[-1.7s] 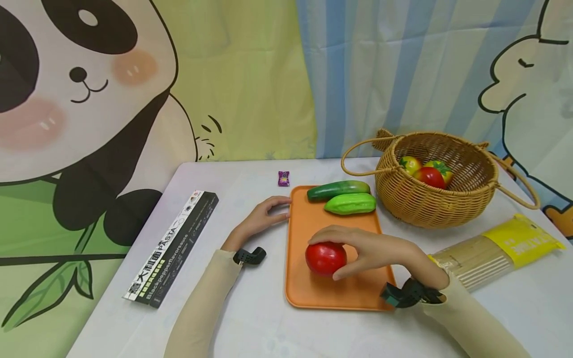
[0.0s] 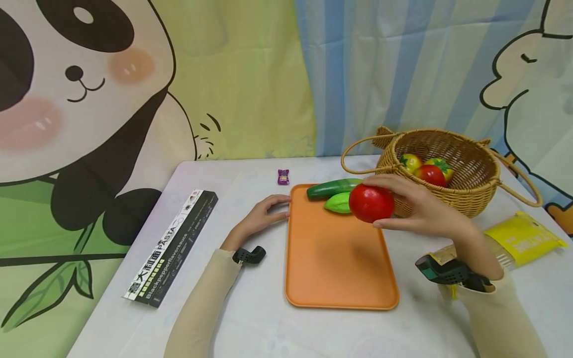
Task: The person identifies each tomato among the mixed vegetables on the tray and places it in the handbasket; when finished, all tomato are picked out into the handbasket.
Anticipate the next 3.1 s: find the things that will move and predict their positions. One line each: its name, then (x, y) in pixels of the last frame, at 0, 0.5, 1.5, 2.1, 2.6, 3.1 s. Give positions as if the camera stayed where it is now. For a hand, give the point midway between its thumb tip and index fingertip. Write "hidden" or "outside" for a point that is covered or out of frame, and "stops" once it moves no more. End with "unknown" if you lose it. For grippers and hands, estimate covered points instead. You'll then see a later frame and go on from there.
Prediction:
large red tomato: (372, 202) (391, 181) (424, 162) (435, 163) (427, 169) (424, 172)
right hand: (370, 208) (392, 187) (426, 162) (435, 160) (432, 168) (427, 171)

